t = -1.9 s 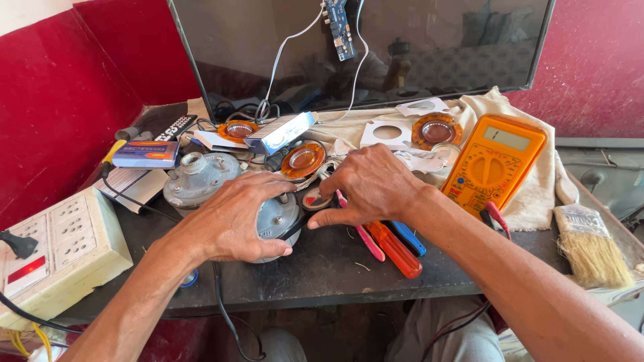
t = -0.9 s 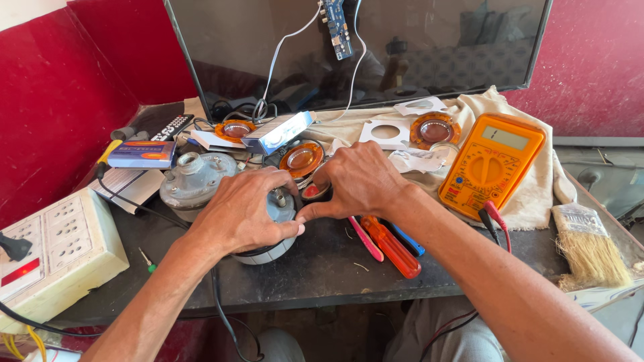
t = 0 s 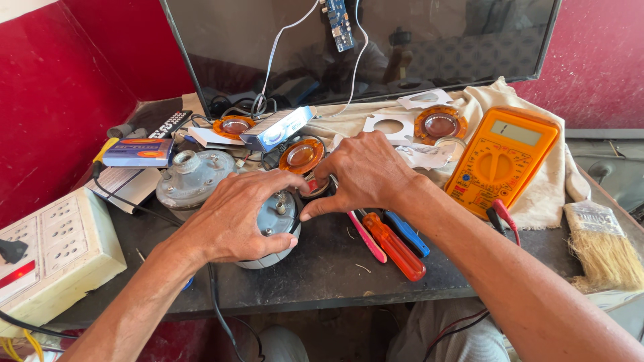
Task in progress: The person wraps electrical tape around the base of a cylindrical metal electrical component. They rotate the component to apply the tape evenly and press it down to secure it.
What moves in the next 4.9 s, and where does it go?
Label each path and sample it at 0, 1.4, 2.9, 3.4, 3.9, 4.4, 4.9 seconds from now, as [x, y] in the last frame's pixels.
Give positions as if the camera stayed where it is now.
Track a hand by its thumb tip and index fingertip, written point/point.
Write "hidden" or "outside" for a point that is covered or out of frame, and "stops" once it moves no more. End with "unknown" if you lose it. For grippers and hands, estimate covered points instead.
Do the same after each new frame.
grey metal horn driver unit: [266, 225] [255, 235] stops
blue-handled wire cutters: [406, 234] [406, 234] [391, 226] [377, 200] [276, 195] [261, 159] [254, 159]
left hand: [290, 247]/[303, 190] [314, 194]/[308, 203] [323, 197]/[316, 194] [324, 195]/[312, 196] [315, 193]/[311, 192] [311, 188]/[309, 186] [308, 189]/[310, 184]
right hand: [307, 224]/[324, 188] [300, 227]/[326, 182] [417, 255]/[418, 218] [411, 222]/[384, 172] [358, 213]/[296, 173] [341, 214]/[286, 183] [318, 209]/[288, 184]

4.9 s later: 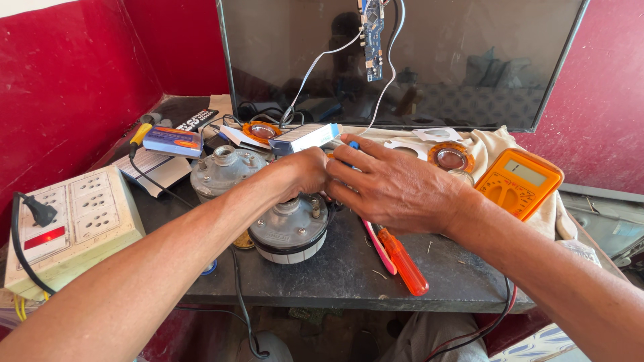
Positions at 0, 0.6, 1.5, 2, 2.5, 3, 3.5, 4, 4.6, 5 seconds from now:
grey metal horn driver unit: [289, 227] [289, 227] [289, 227] [289, 227] [289, 227] [289, 227] [289, 227] [289, 227] [299, 213] [300, 212]
blue-handled wire cutters: [351, 151] [348, 151] [349, 149] [346, 158] [345, 155] [371, 178] [392, 196] [415, 208] stops
left hand: [338, 193]/[339, 190] [333, 189]/[336, 187] [334, 188]/[336, 186] [338, 163]/[347, 174] [340, 162]/[346, 173] [339, 164]/[347, 176] [350, 200]/[347, 192] [342, 164]/[325, 132] [332, 235]/[299, 177] [329, 233]/[300, 181]
right hand: [363, 207]/[341, 182] [353, 205]/[345, 185] [350, 193]/[350, 183] [340, 192]/[342, 188] [339, 193]/[336, 184] [341, 194]/[340, 186] [409, 204]/[398, 171] [372, 215]/[368, 178] [337, 219]/[342, 208] [337, 209]/[344, 194]

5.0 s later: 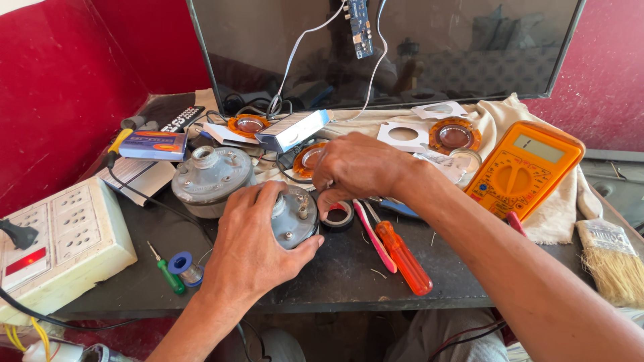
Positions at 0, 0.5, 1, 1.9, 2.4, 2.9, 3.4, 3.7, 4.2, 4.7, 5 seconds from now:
grey metal horn driver unit: [287, 219] [287, 222] [286, 229] [281, 235] [280, 237] [304, 238] [324, 268] [316, 290] [316, 271] [324, 276] [356, 277]
left hand: [317, 242]/[280, 187] [308, 255]/[290, 195] [299, 265]/[289, 200] [267, 295]/[303, 194] [275, 286]/[214, 174] [259, 288]/[199, 219] [288, 308]/[275, 204] [259, 334]/[237, 249] [201, 259]/[274, 214] [223, 255]/[315, 222] [270, 249]/[373, 214]
right hand: [326, 214]/[333, 196] [329, 240]/[296, 188] [326, 244]/[299, 202] [324, 255]/[308, 209] [265, 282]/[316, 190] [253, 283]/[332, 188] [364, 361]/[343, 195] outside/[372, 203] [289, 333]/[374, 178] [387, 270]/[405, 169] [448, 271]/[449, 162]

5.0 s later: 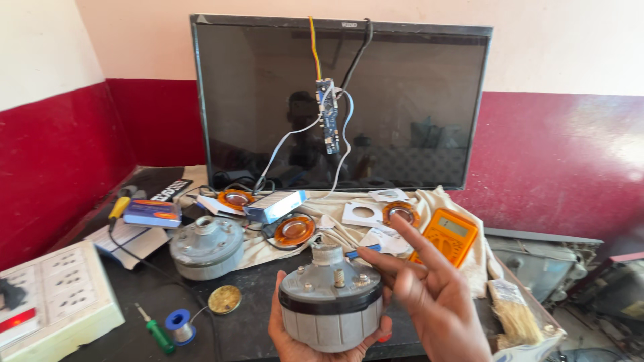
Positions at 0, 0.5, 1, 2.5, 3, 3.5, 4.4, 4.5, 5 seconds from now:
grey metal horn driver unit: [331, 302] [344, 307] [410, 293] hidden hidden hidden hidden hidden hidden
grey metal horn driver unit: [206, 247] [206, 247] [206, 247] [206, 247] [206, 247] [206, 247] [189, 242] [193, 243] [250, 261]
left hand: [274, 275]/[345, 252] [293, 275]/[354, 258] [351, 264]/[394, 248] outside/[643, 206] [391, 246]/[365, 197] [197, 278]/[150, 235] [222, 300]/[217, 290] [219, 301]/[218, 287] [197, 294]/[196, 272]
right hand: [392, 279]/[392, 218] [392, 310]/[383, 240] [455, 300]/[460, 222] unknown

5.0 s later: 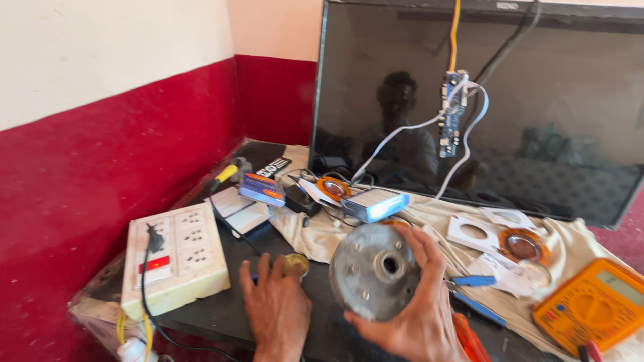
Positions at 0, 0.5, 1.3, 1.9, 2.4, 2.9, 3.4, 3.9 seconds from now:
grey metal horn driver unit: [375, 274] [374, 305] [375, 310] stops
black electrical tape roll: hidden hidden [411, 288] [436, 334] outside outside outside outside
left hand: [297, 286]/[299, 262] [305, 287]/[305, 257] [347, 348]/[319, 301] outside/[426, 336] outside outside outside outside
right hand: [351, 315]/[421, 229] [353, 353]/[404, 247] [423, 312]/[410, 284] outside/[446, 352] outside outside outside outside

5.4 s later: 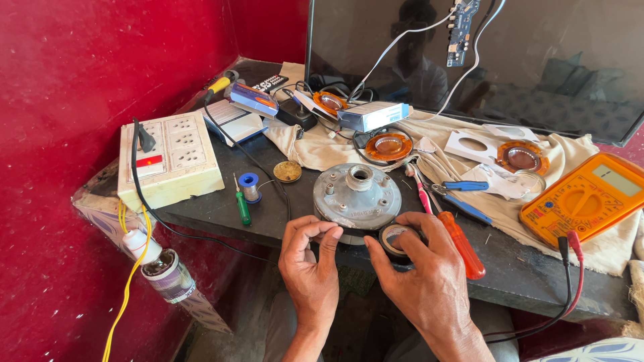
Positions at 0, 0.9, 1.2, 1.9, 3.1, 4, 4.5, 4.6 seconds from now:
black electrical tape roll: [401, 242] [398, 243] [400, 243] [401, 243] [422, 256] [396, 240] [392, 244] [391, 243]
left hand: [342, 230]/[334, 227] [342, 225]/[308, 212] [349, 232]/[335, 206] [342, 231]/[340, 226] [372, 248]/[365, 229] [341, 230]/[336, 228] [336, 227]/[332, 226] [337, 226]/[331, 226]
right hand: [371, 244]/[393, 240] [369, 242]/[390, 241] [369, 242]/[392, 242] [372, 241]/[394, 244] [390, 260]/[415, 262] [367, 239]/[389, 239] [362, 241]/[386, 243] [362, 239]/[386, 243]

